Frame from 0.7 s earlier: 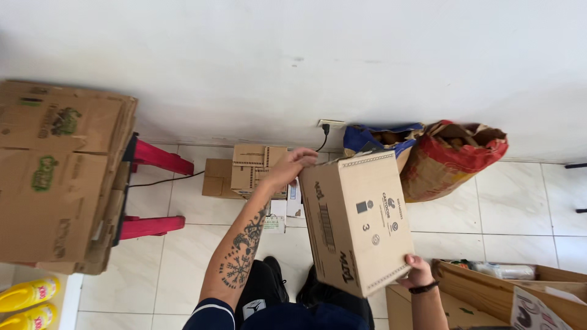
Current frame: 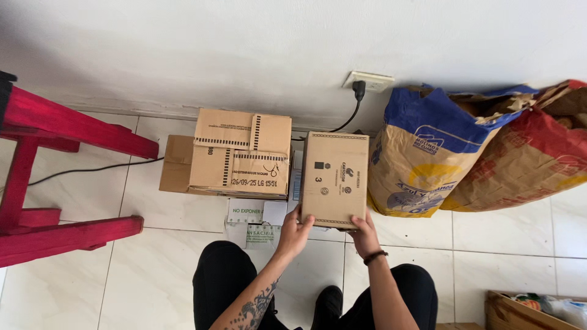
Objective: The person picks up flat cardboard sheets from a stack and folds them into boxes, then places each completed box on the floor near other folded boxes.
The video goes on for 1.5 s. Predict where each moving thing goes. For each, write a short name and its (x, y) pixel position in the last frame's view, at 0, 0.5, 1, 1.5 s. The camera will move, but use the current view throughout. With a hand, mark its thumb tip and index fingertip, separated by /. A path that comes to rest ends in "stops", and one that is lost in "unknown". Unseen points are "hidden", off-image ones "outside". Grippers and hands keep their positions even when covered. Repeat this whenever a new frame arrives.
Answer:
small brown printed cardboard box: (335, 180) (320, 185) stops
left hand: (316, 213)/(302, 204) (302, 213)/(292, 212) (302, 215)/(291, 212) (298, 215)/(285, 212)
right hand: (351, 216)/(356, 196) (333, 212)/(340, 199) (332, 214)/(337, 203) (329, 214)/(337, 205)

